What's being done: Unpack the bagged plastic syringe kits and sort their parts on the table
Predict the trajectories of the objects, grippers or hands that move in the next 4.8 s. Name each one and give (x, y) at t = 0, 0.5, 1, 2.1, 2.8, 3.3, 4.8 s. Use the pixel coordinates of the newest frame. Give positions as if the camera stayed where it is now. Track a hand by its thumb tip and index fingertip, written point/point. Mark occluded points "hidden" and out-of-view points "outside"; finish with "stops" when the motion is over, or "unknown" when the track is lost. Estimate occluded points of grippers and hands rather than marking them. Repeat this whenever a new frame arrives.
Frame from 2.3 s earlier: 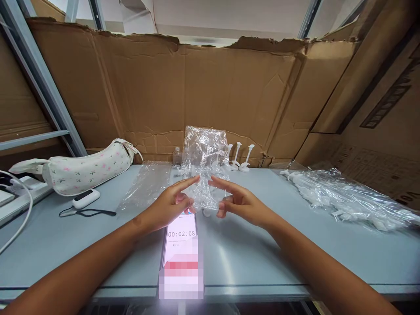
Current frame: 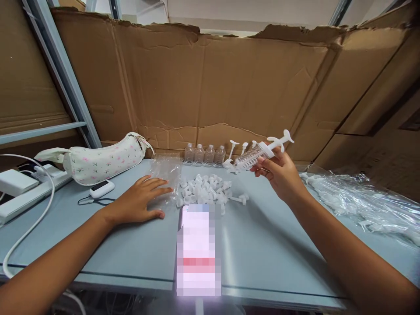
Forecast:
clear syringe barrel: (249, 159) (250, 172) (240, 175) (213, 176) (216, 187) (216, 185) (230, 191)
white syringe plunger: (279, 142) (269, 163) (270, 174) (285, 170) (282, 160) (274, 155) (278, 154)
white syringe nozzle tip: (232, 167) (234, 178) (216, 176) (194, 176) hidden hidden (205, 191)
left hand: (165, 215)/(174, 191) (175, 208)/(182, 186) (219, 182)/(217, 176) (197, 177)/(191, 180) (202, 189)/(195, 192) (202, 188)/(196, 190) (210, 186)/(197, 211)
right hand: (257, 159)/(262, 148) (260, 165)/(256, 169) (258, 169)/(247, 172) (278, 168)/(282, 172) (268, 169)/(273, 172) (266, 164)/(268, 168) (236, 198)/(228, 186)

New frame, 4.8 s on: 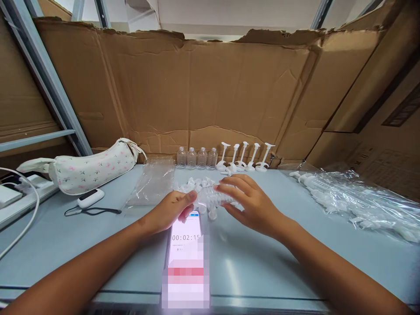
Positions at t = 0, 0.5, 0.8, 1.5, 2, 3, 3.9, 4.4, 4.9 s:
clear syringe barrel: (215, 196) (215, 192) (213, 190) (203, 183) (186, 157) (181, 161) stops
white syringe nozzle tip: (192, 197) (191, 190) (191, 189) (177, 179) (181, 186) hidden hidden hidden hidden
clear plastic bag: hidden hidden hidden hidden hidden hidden (325, 191) (313, 196) (299, 201)
left hand: (197, 191)/(185, 218) (192, 187)/(184, 203) (191, 184)/(186, 205) (177, 179)/(174, 183) (184, 189)/(179, 191) (180, 188)/(186, 183) (187, 186)/(189, 183) (189, 187)/(191, 184) (190, 189)/(192, 187)
right hand: (224, 202)/(215, 191) (220, 201)/(216, 182) (223, 196)/(218, 183) (205, 195)/(200, 177) (185, 164)/(192, 157) (225, 176)/(221, 176) (262, 167)/(264, 165) (304, 179)/(306, 180) (293, 183)/(301, 188)

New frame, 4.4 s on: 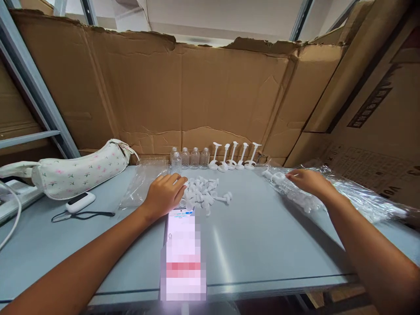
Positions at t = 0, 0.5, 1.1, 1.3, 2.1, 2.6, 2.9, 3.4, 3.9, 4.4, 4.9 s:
clear plastic bag: (294, 189) (282, 194) (217, 175) (202, 172) (201, 181) (206, 155) (211, 158) (230, 155) (257, 139) (255, 137) (227, 154)
clear syringe barrel: hidden hidden (209, 180) (197, 176) (197, 178) (198, 160) (198, 165) (195, 173) (190, 169) (197, 165) (199, 167)
white syringe plunger: hidden hidden hidden hidden hidden (218, 144) (219, 152) (216, 164) (211, 164) (214, 164) hidden
white syringe nozzle tip: hidden hidden hidden hidden hidden hidden hidden (179, 181) (172, 177) (181, 167) hidden
left hand: (184, 186)/(185, 183) (184, 188)/(186, 186) (200, 204)/(208, 194) (175, 179)/(181, 170) (187, 197)/(194, 171) (183, 178)/(182, 168) (185, 183)/(184, 175) (183, 185)/(181, 176) (179, 180)/(177, 173) (182, 171)/(185, 165) (185, 175)/(189, 168)
right hand: (287, 175)/(288, 175) (277, 178)/(284, 183) (235, 170)/(240, 172) (226, 167)/(230, 168) (204, 166)/(207, 170) (238, 151)/(236, 144) (243, 154)/(243, 160) (264, 140)/(266, 146) (297, 133)/(296, 137) (298, 144)/(296, 143) (272, 148)/(275, 143)

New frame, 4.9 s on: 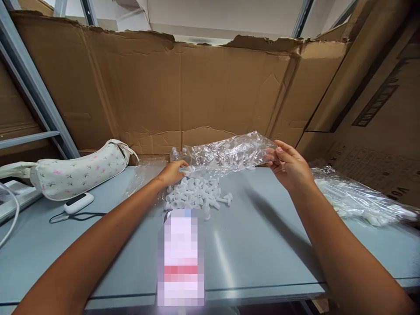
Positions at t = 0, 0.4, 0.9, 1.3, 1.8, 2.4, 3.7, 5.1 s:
clear plastic bag: (226, 154) (222, 186) (196, 227) (205, 228) (204, 188) (213, 168) hidden (133, 179)
clear syringe barrel: (199, 168) (198, 171) hidden hidden hidden hidden (189, 171) (199, 184)
left hand: (185, 175)/(189, 169) (195, 164)/(197, 164) (189, 182)/(190, 167) (188, 183)/(182, 161) (190, 186)/(192, 169) (199, 209)/(197, 172) unknown
right hand: (273, 149)/(276, 143) (243, 163)/(240, 156) (217, 179)/(211, 164) (215, 187)/(208, 173) (217, 190)/(206, 180) (229, 174)/(221, 160) (195, 176)/(189, 167) (216, 172)/(207, 180)

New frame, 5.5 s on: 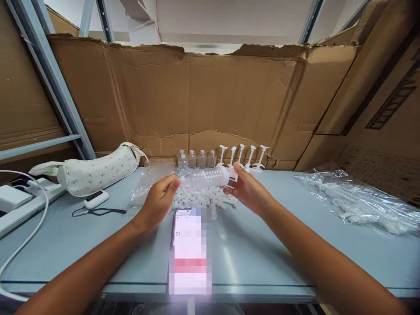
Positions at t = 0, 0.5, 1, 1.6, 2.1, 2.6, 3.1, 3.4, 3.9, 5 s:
clear syringe barrel: (206, 179) (195, 178) (198, 187) (196, 189) (202, 188) (193, 196) (189, 180) (194, 187) (193, 181) (196, 156)
white syringe plunger: (231, 177) (266, 159) (265, 161) (265, 165) stops
left hand: (178, 179)/(171, 194) (174, 177)/(167, 191) (180, 183)/(173, 196) (178, 182)/(171, 197) (182, 188)/(188, 184) (179, 189)/(173, 199) (184, 188)/(180, 180) (184, 184)/(175, 199) (185, 186)/(180, 183) (185, 193)/(187, 180)
right hand: (234, 163)/(222, 172) (260, 151)/(258, 159) unknown

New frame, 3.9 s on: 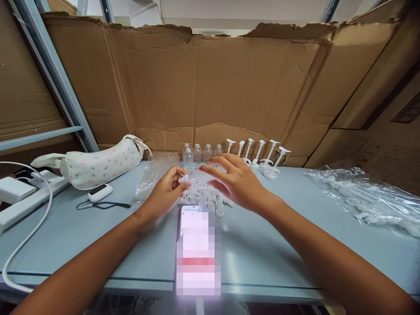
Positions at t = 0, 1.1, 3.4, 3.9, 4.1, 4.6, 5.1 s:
clear syringe barrel: (203, 177) (204, 150) (200, 158) stops
bagged syringe kit: hidden hidden (338, 201) (334, 166) (282, 145) (218, 177) (226, 170)
left hand: (192, 182)/(187, 178) (191, 189)/(193, 175) (161, 175)/(159, 163) (174, 164)/(172, 154) (213, 196)/(212, 176) (214, 197)/(207, 174) (202, 183)/(204, 178)
right hand: (211, 178)/(201, 170) (203, 157)/(206, 149) (324, 188)/(333, 194) (333, 158)/(330, 150) (283, 144)/(275, 137) (231, 170)/(223, 170) (233, 176)/(228, 175)

